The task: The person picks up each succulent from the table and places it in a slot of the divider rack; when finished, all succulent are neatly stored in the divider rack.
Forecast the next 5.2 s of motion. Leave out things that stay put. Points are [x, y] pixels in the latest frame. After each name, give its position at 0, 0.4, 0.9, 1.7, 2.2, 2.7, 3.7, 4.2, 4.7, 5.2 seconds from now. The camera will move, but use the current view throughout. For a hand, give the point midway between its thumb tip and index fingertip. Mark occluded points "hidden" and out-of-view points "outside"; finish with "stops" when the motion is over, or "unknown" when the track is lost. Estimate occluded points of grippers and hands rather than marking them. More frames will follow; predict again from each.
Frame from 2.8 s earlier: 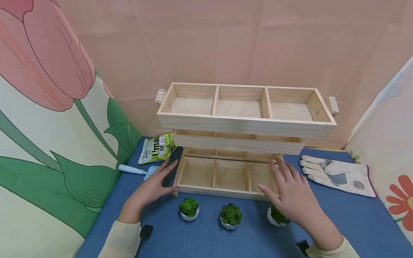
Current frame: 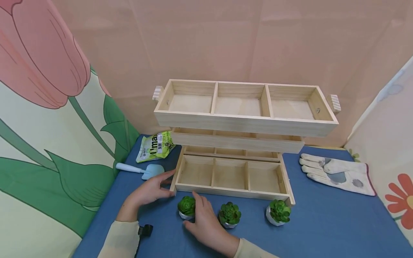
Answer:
small round succulent in white pot: [187, 208] [187, 207] [186, 208] [185, 208] [184, 208] [186, 204] [191, 190] [194, 181] [195, 169] [193, 166]
right hand: [185, 207] [185, 209] [185, 210] [183, 211] [181, 209] [182, 205] [188, 192] [191, 183] [192, 172] [189, 169]

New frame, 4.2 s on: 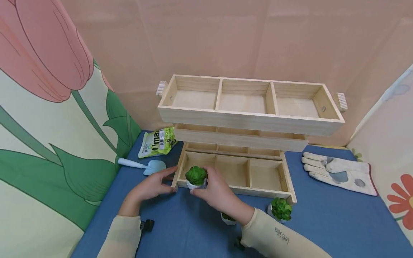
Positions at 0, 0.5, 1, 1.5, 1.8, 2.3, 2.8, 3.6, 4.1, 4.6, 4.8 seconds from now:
small round succulent in white pot: [196, 178] [197, 166] [195, 163] [195, 163] [194, 164] [192, 166] stops
right hand: [193, 180] [194, 169] [192, 166] [194, 163] [193, 165] [191, 168] [191, 170] [190, 164] [196, 168] [216, 179] [223, 183]

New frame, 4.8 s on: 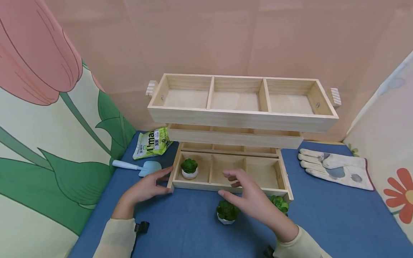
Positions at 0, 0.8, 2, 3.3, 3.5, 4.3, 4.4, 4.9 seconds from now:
dark green succulent in white pot: [227, 212] [227, 212] [228, 212] [228, 211] [228, 211] [231, 206] [232, 204] [233, 195]
right hand: [218, 183] [225, 204] [222, 210] [222, 212] [222, 211] [226, 206] [227, 205] [229, 195]

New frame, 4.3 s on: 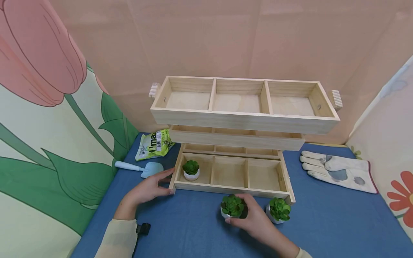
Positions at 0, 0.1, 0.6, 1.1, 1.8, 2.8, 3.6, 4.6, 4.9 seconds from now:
dark green succulent in white pot: [232, 207] [233, 206] [235, 197] [235, 189] [232, 176] [227, 166] [224, 167] stops
right hand: [227, 207] [228, 206] [230, 196] [230, 188] [228, 176] [221, 169] stops

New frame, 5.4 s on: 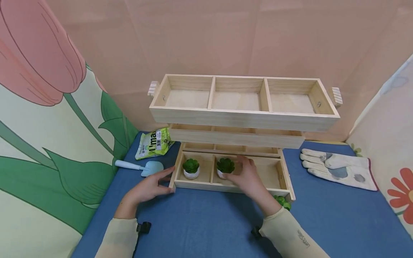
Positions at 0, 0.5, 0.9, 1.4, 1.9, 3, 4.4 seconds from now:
right hand: [228, 165] [240, 164] [252, 168] [264, 177] [273, 184] [273, 204] [275, 208]

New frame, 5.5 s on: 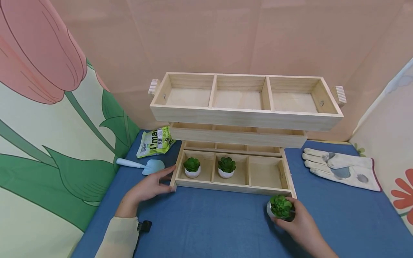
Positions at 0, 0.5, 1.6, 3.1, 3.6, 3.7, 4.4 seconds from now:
bright green leafy succulent in white pot: [280, 208] [280, 206] [284, 193] [275, 168] [270, 168] [269, 168] [263, 169]
right hand: [276, 207] [277, 206] [281, 193] [272, 170] [267, 169] [265, 170] [258, 170]

